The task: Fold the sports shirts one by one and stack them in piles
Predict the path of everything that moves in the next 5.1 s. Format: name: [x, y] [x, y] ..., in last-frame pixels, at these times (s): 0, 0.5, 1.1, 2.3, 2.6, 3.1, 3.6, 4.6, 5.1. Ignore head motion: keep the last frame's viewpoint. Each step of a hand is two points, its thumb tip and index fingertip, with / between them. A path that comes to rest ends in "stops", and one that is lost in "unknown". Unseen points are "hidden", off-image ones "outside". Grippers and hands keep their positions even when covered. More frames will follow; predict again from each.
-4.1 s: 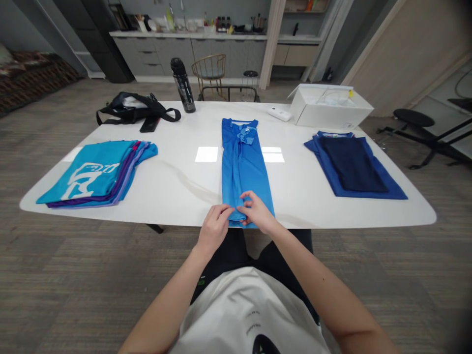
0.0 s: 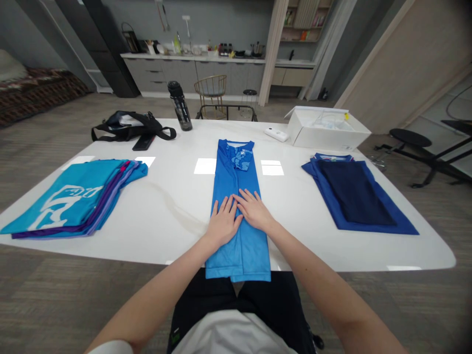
left hand: [241, 216]/[239, 201] [237, 240]/[242, 226] [236, 272]/[244, 255] [215, 276]/[234, 270] [208, 284]/[230, 272] [201, 255]/[215, 254] [210, 260]/[219, 260] [220, 267]/[230, 265] [218, 247]/[223, 245]
right hand: [238, 205]/[233, 195] [240, 236]/[235, 223] [245, 263]/[235, 248] [262, 271]/[239, 264] [271, 276]/[245, 267] [274, 252]/[264, 253] [269, 259]/[259, 259] [264, 266]/[251, 260] [260, 254]/[254, 251]

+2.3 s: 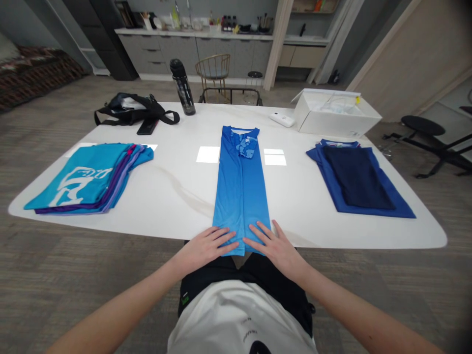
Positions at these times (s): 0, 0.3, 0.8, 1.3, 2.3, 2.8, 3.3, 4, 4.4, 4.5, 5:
blue gradient sports shirt: [241, 184] [241, 184] [241, 185] [241, 182] [241, 183] [242, 180] [243, 173] [242, 175] [242, 174] [242, 174] [243, 165]
left hand: [221, 250]/[239, 245] [215, 255]/[235, 246] [209, 231]/[221, 231] [217, 235]/[225, 236] [226, 241]/[235, 240] [224, 223]/[229, 222] [233, 192]/[233, 189] [236, 205]/[236, 197] [240, 203]/[239, 204] [238, 203]/[239, 204] [233, 158]/[232, 159]
right hand: [264, 247]/[243, 240] [272, 250]/[248, 242] [275, 230]/[266, 231] [271, 236]/[261, 236] [266, 241]/[254, 236] [263, 231]/[257, 228] [257, 208]/[249, 191] [249, 211]/[246, 203] [246, 211]/[245, 205] [245, 208]/[249, 207] [247, 162]/[247, 162]

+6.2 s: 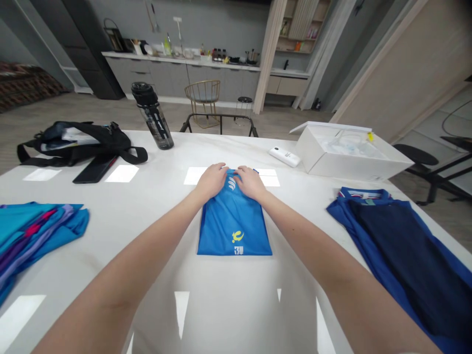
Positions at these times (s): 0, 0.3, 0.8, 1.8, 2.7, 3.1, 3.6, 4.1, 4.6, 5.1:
left hand: [226, 175]/[229, 170] [231, 183]/[229, 171] [233, 199]/[233, 188] [207, 247]/[201, 235] [204, 250]/[205, 241] [200, 253]/[205, 245] [211, 194]/[204, 186] [214, 173]/[212, 174] [216, 170]/[214, 172] [226, 183]/[230, 178]
right hand: [234, 177]/[233, 173] [240, 180]/[242, 172] [245, 191]/[246, 181] [268, 251]/[266, 240] [267, 251]/[262, 245] [269, 254]/[262, 246] [259, 196]/[259, 192] [251, 175]/[252, 178] [256, 171]/[257, 174] [248, 180]/[246, 176]

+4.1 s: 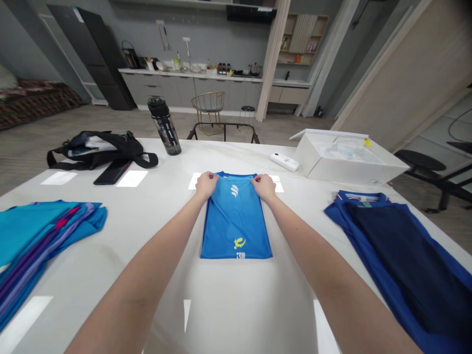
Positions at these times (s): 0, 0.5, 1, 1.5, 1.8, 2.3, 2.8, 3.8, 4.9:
blue gradient sports shirt: [236, 214] [237, 213] [237, 214] [237, 216] [239, 222] [240, 238] [236, 222] [243, 230] hidden
left hand: [218, 176]/[216, 177] [220, 174]/[218, 175] [229, 186]/[232, 181] [236, 199]/[238, 187] [237, 235]/[239, 218] [224, 248]/[230, 237] [220, 187]/[212, 178] [229, 181]/[228, 177] unknown
right hand: [252, 179]/[254, 181] [256, 175]/[258, 178] [248, 183]/[248, 179] [241, 198]/[242, 186] [239, 240]/[239, 219] [262, 250]/[259, 242] [257, 185]/[266, 184] [264, 181]/[259, 180] unknown

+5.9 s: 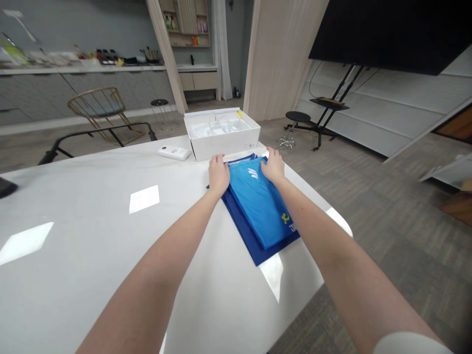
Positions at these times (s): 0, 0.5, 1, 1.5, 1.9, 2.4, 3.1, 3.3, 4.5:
turquoise printed sports shirt: outside outside outside outside outside hidden outside [87, 294] [110, 297]
left hand: [229, 165]/[230, 157] [262, 193]/[258, 177] [271, 257]/[274, 239] [64, 335]/[80, 302] outside unknown
right hand: [260, 160]/[263, 149] [262, 177]/[260, 167] [288, 228]/[285, 213] [91, 292]/[90, 280] outside outside outside [138, 262]/[144, 263] [62, 319]/[43, 285]

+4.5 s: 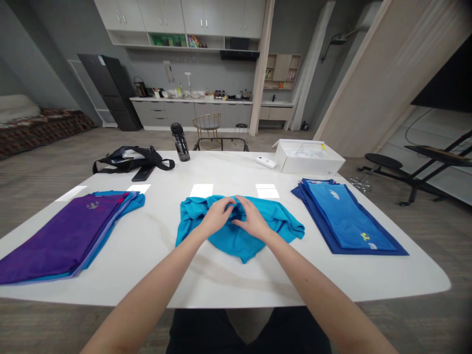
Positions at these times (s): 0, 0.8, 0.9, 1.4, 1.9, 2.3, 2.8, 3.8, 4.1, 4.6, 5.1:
turquoise printed sports shirt: [237, 226] [242, 219] [241, 217] [236, 218] [240, 208] [239, 208] [239, 204] [233, 209] [230, 204] [232, 204] [237, 214]
left hand: [230, 206]/[236, 204] [205, 188]/[206, 187] [207, 182]/[203, 178] [205, 199]/[207, 196] [202, 168]/[201, 167] [212, 193]/[205, 184] [245, 244]/[249, 235] [232, 244]/[231, 236] [233, 242]/[236, 236] [200, 215]/[205, 211] [198, 245]/[208, 234]
right hand: [236, 218]/[235, 200] [281, 189]/[279, 190] [284, 189]/[283, 190] [256, 189]/[253, 185] [254, 183]/[253, 180] [261, 183]/[261, 180] [261, 224]/[258, 219] [256, 233]/[255, 222] [260, 226]/[262, 227] [279, 224]/[282, 227] [275, 242]/[278, 228]

